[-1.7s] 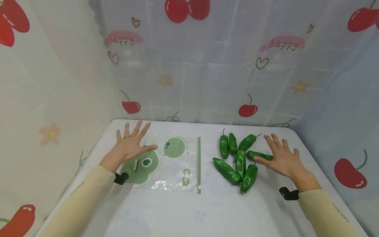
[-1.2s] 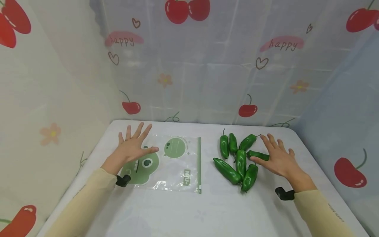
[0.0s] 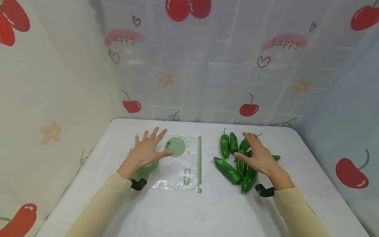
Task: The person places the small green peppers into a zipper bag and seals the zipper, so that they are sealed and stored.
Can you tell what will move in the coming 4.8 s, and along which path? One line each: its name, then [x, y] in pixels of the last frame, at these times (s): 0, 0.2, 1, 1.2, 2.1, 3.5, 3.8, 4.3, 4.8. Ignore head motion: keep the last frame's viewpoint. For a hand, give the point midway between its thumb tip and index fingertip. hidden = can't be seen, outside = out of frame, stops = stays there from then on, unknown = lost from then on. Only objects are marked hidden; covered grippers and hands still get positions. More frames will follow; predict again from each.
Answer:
left hand: [171, 140] [176, 142] [188, 146] [189, 147] [192, 150] [202, 157] [201, 159] [201, 158] [198, 154]
right hand: [241, 144] [238, 144] [225, 146] [222, 147] [209, 150] [205, 155] [204, 155] stops

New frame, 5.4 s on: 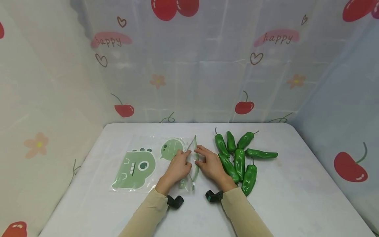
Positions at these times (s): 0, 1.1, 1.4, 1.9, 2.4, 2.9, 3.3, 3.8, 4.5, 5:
clear zipper bag with green dinosaur print: [158, 163] [157, 164] [157, 164] [156, 164] [157, 166] [156, 169] [156, 171] stops
left hand: [191, 157] [187, 155] [183, 154] [185, 151] [189, 156] stops

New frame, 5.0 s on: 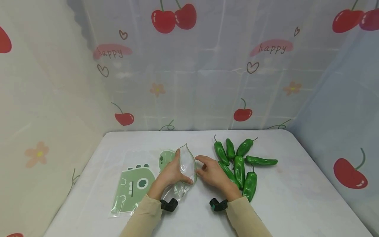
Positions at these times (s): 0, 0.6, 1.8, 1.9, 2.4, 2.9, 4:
right hand: [197, 164] [204, 164] [242, 161] [246, 160] [263, 157] [267, 161] [264, 162]

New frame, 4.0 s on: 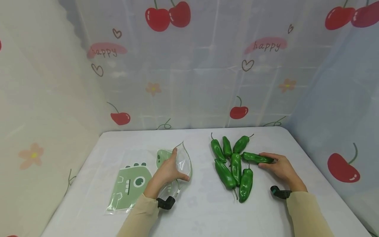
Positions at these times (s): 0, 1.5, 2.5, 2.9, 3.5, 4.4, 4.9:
long green pepper: [258, 158] [264, 155] [256, 149] [249, 150] [244, 151] [223, 153] [210, 155]
right hand: [260, 159] [269, 156] [260, 150] [255, 152] [249, 152] [229, 154] [215, 156]

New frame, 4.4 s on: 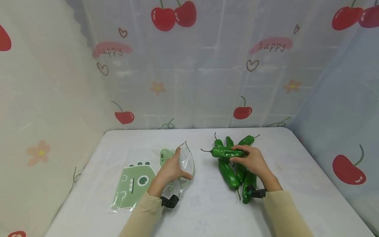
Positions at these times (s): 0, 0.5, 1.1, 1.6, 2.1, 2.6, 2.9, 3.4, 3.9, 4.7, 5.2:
long green pepper: [228, 153] [215, 155] [207, 158] [205, 160] [205, 158] [201, 159] [199, 159] [197, 157] [195, 157] [192, 156] [191, 155]
left hand: [187, 162] [187, 162] [187, 161] [187, 162] [187, 159] [188, 158] [187, 158] [188, 158] [189, 157] [189, 156] [187, 153]
right hand: [232, 154] [219, 156] [210, 159] [208, 160] [208, 160] [204, 160] [202, 160] [201, 158] [198, 159] [196, 155] [195, 155]

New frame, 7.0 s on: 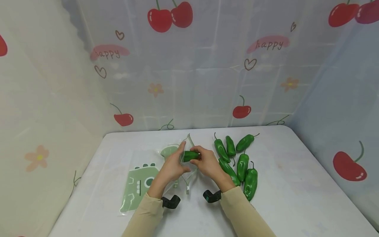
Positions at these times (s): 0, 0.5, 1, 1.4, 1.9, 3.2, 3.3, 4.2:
long green pepper: [187, 156] [185, 157] [182, 156] [180, 156] [175, 158] stops
right hand: [192, 156] [191, 157] [191, 154] [193, 154] [189, 157] [218, 157] [223, 157] [244, 165]

